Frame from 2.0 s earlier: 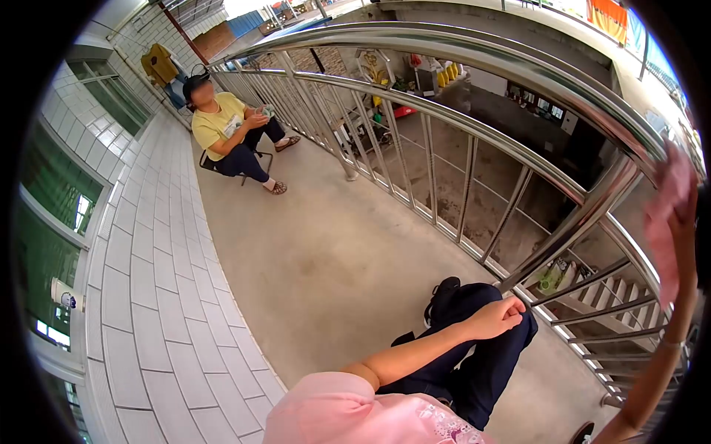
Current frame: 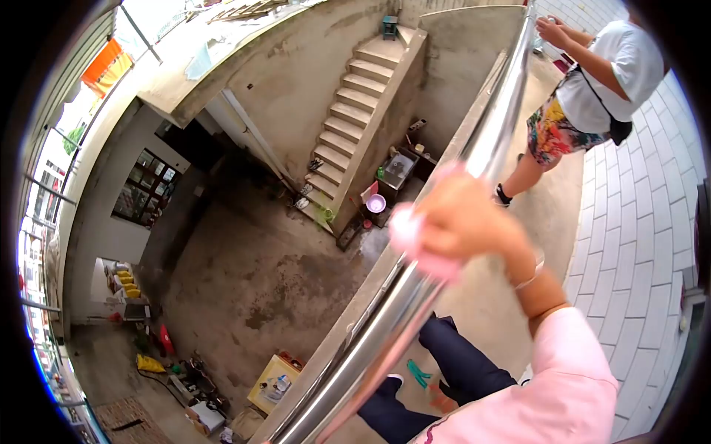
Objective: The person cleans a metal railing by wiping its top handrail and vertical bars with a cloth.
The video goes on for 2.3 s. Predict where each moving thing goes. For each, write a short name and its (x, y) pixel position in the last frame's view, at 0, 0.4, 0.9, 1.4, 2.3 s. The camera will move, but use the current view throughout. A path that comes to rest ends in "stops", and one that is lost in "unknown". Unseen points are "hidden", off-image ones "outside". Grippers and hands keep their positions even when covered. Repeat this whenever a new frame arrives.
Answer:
pink cloth: hidden (289, 433) (457, 309) (565, 204) (603, 115)

